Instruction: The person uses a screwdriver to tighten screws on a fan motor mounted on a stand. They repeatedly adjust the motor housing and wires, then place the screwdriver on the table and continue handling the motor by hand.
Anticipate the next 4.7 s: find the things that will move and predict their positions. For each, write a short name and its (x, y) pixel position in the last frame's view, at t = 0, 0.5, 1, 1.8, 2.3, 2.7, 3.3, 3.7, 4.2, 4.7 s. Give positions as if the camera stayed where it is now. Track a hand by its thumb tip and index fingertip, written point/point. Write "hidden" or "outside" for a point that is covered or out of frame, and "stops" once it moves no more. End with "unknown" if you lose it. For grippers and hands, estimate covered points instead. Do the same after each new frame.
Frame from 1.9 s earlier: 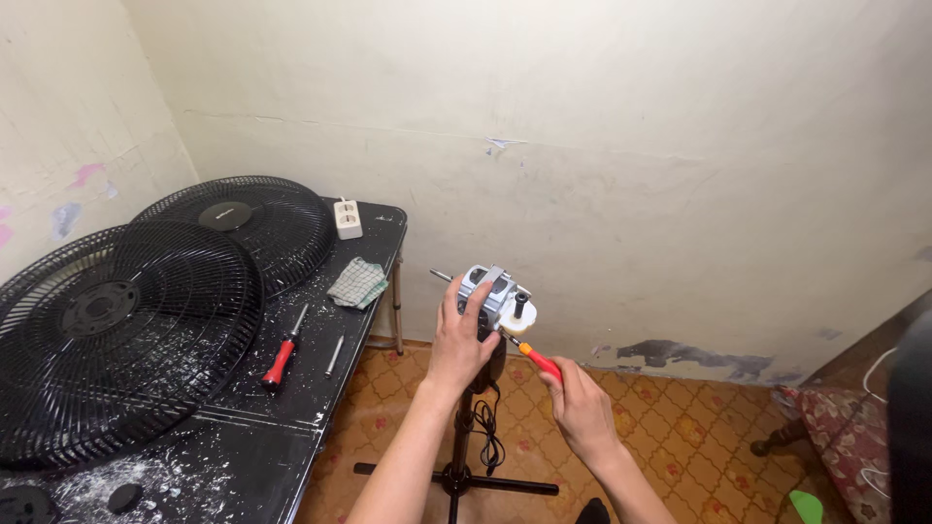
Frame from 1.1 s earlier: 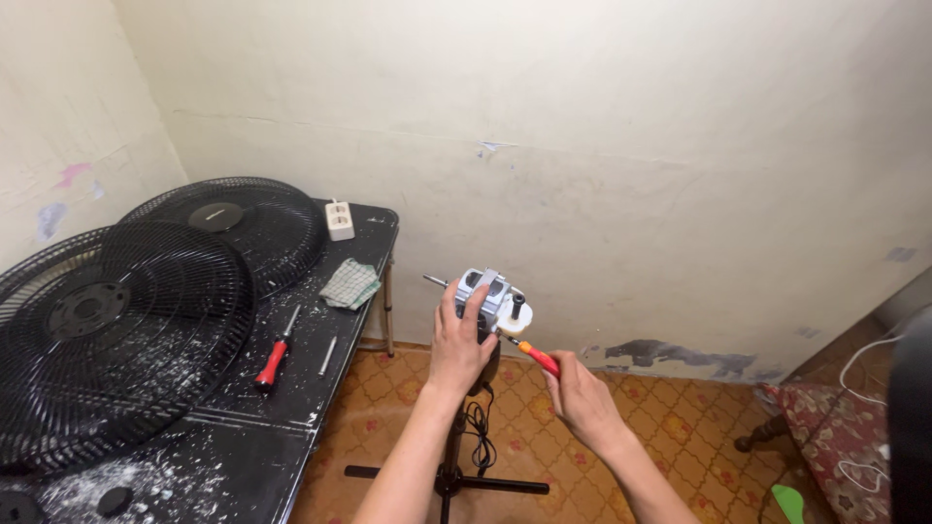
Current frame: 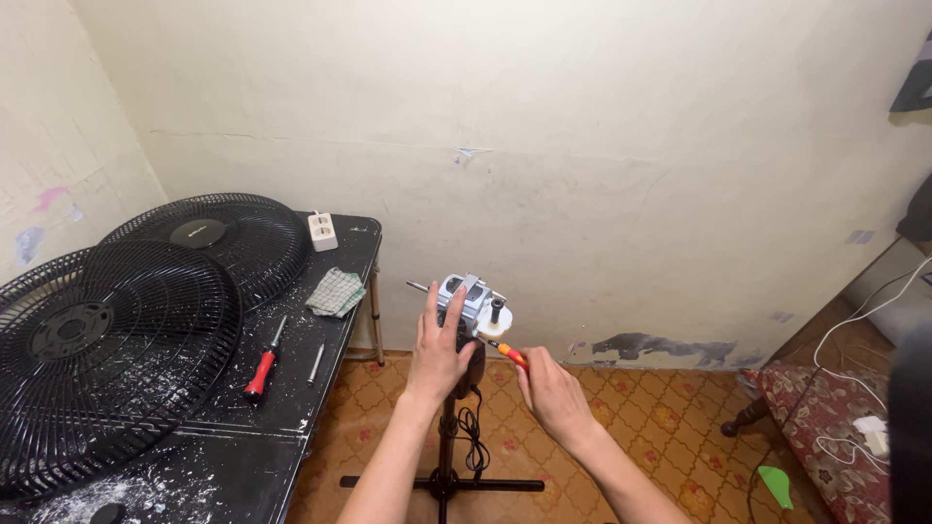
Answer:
left hand: (475, 345)/(463, 286) (483, 361)/(475, 362) (487, 352)/(500, 351) (488, 348)/(496, 349) (498, 344)/(504, 344) (429, 317)/(406, 308) (447, 283)/(447, 272) (468, 336)/(438, 280) (477, 337)/(436, 289) (476, 339)/(439, 288)
right hand: (517, 368)/(524, 356) (521, 350)/(512, 375) (502, 385)/(520, 349) (517, 391)/(516, 363) (510, 377)/(522, 348) (524, 378)/(515, 348) (502, 354)/(493, 372) (508, 363)/(514, 352) (519, 383)/(519, 371) (523, 373)/(526, 359)

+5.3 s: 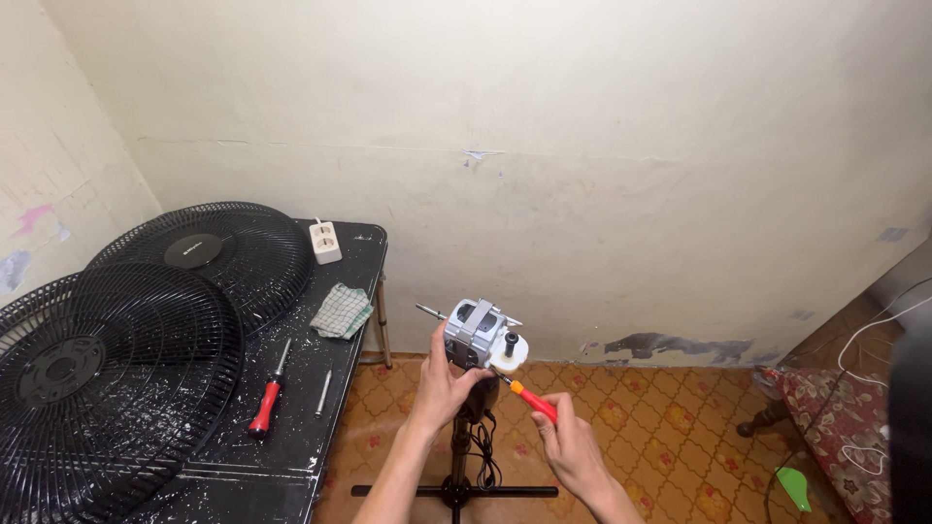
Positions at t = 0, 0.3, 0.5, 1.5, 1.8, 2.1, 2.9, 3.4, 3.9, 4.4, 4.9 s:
red and orange screwdriver: (530, 397) (528, 391) (518, 390) (509, 384) (506, 382) (506, 389) (502, 454) (366, 446) (297, 391) stops
left hand: (492, 370)/(451, 315) (493, 374)/(453, 319) (492, 373)/(452, 317) (489, 375)/(453, 322) (491, 373)/(440, 315) (489, 384)/(433, 326) (503, 487)/(495, 464) (372, 467)/(358, 453) (299, 405)/(287, 399) (301, 400)/(287, 395) (475, 400)/(431, 371)
right hand: (536, 413)/(544, 404) (531, 405)/(541, 389) (521, 404)/(531, 385) (511, 395)/(516, 389) (509, 393)/(513, 382) (506, 397)/(511, 388) (496, 445)/(503, 438) (508, 402)/(545, 346) (500, 380)/(515, 341) (496, 388)/(516, 338) (511, 406)/(512, 354)

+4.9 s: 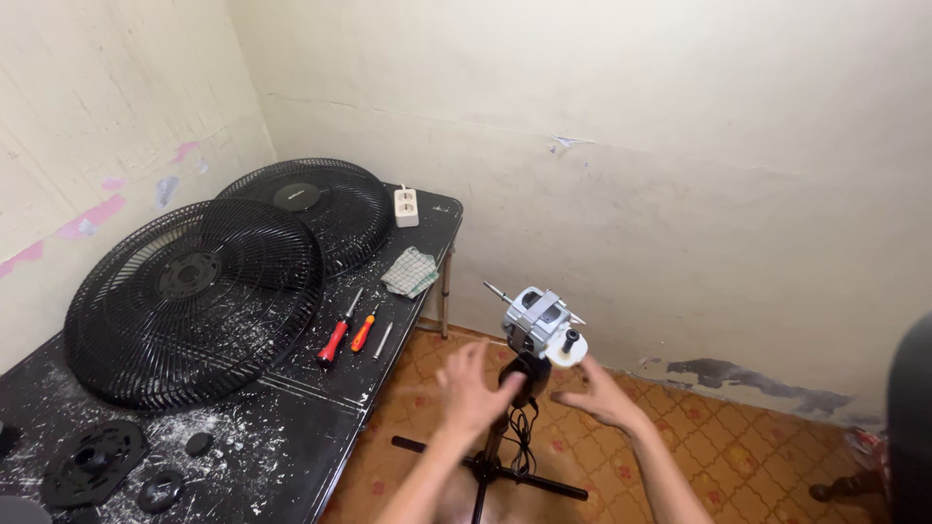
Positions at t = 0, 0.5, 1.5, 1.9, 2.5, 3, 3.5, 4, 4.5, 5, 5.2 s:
small black wired capacitor: hidden hidden (563, 365) (563, 365) (565, 375) (561, 366) (561, 366) (561, 366) (572, 372) (598, 388) (601, 387)
left hand: (520, 380)/(484, 344) (555, 371)/(533, 346) (556, 372)/(556, 341) (554, 372)/(516, 330) (544, 375)/(520, 328) (528, 382)/(516, 361) (559, 370)/(546, 341) (558, 381)/(545, 349) (555, 376)/(539, 332) (549, 377)/(544, 351) (544, 382)/(534, 366)
right hand: (555, 396)/(566, 347) (530, 401)/(537, 357) (516, 389)/(538, 361) (546, 389)/(573, 353) (574, 385)/(569, 369) (583, 374)/(596, 352) (580, 354)/(573, 332) (576, 348)/(565, 336) (577, 359)/(581, 335) (610, 385)/(610, 379) (609, 388)/(604, 373)

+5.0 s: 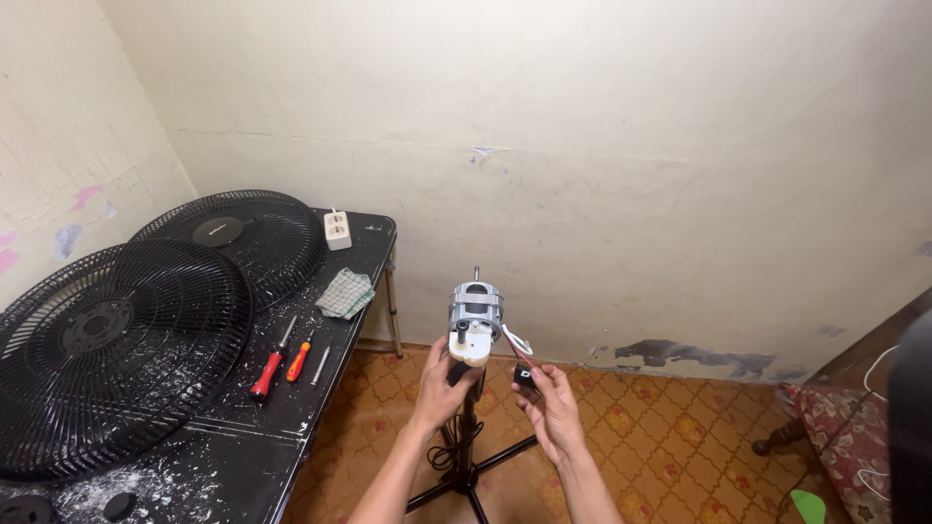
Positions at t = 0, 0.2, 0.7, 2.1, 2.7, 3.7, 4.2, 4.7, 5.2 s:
small black wired capacitor: (524, 376) (523, 374) (496, 359) (497, 361) (521, 381) (494, 369) (495, 356) stops
left hand: (479, 373)/(473, 349) (475, 379)/(464, 364) (482, 363)/(483, 337) (499, 382)/(490, 352) (519, 399)/(511, 360) (506, 371)/(499, 359) (487, 368)/(473, 354) (341, 420)/(338, 413) outside
right hand: (537, 372)/(539, 367) (533, 374)/(529, 361) (497, 374)/(505, 345) (498, 375)/(491, 340) (518, 394)/(516, 366) (499, 384)/(491, 340) (499, 370)/(497, 347) (494, 365)/(493, 343) (494, 364)/(495, 342)

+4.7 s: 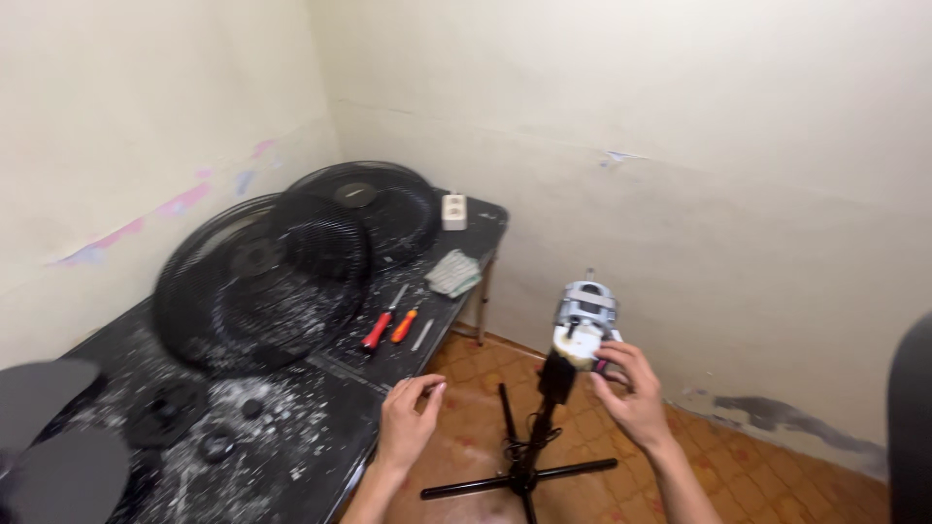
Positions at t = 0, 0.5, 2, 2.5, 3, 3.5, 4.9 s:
small black wired capacitor: (600, 365) (603, 365) (604, 369) (598, 370) (581, 371) stops
tiny metal screw: hidden hidden hidden hidden (590, 396) (623, 430) (658, 447)
left hand: (440, 387)/(438, 379) (278, 449)/(265, 433) (320, 434)/(312, 428) (511, 403)/(516, 392) (586, 402)/(574, 366) (617, 433)/(612, 390) (595, 384)/(561, 368)
right hand: (595, 376)/(598, 354) (594, 375)/(600, 353) (599, 379)/(602, 356) (589, 384)/(601, 345) (595, 414)/(592, 385) (631, 438)/(630, 426) (665, 456)/(670, 454)

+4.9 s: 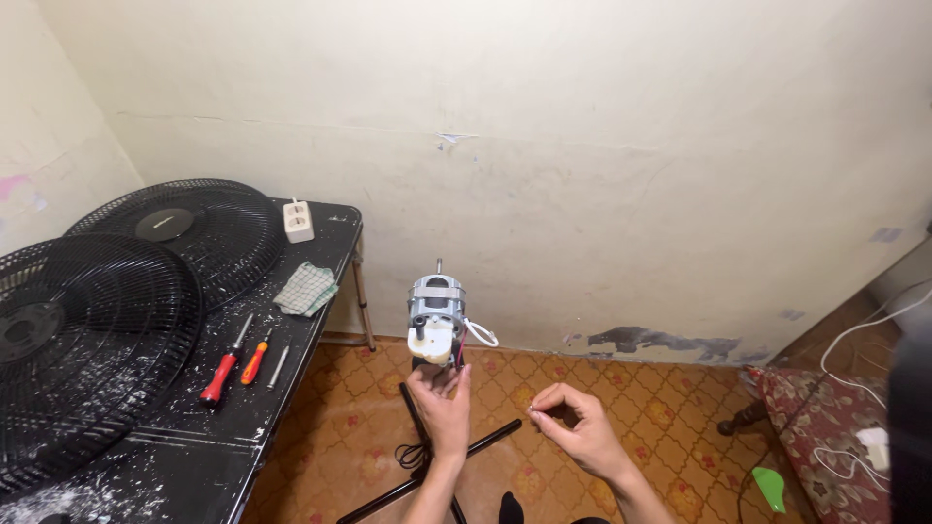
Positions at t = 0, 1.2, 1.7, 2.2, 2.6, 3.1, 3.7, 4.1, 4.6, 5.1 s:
red and orange screwdriver: (255, 361) (255, 361) (255, 361) (255, 361) (255, 361) (255, 361) (255, 361) (255, 361) (253, 360) (280, 329)
tiny metal screw: (530, 410) (477, 364) (465, 365) (460, 349) (462, 342) hidden hidden hidden hidden hidden
left hand: (467, 368)/(433, 361) (471, 382)/(462, 371) (458, 384)/(452, 357) (458, 362)/(448, 330) (450, 358)/(443, 329) (448, 362)/(437, 334) (449, 363)/(440, 334) (354, 354)/(345, 340) (254, 372)/(234, 376) (281, 343)/(277, 330)
right hand: (537, 416)/(541, 413) (495, 369)/(497, 365) (481, 366)/(484, 364) (481, 355)/(484, 352) (478, 352)/(481, 349) (474, 357)/(458, 337) (466, 356)/(444, 337) (468, 357)/(448, 339) stops

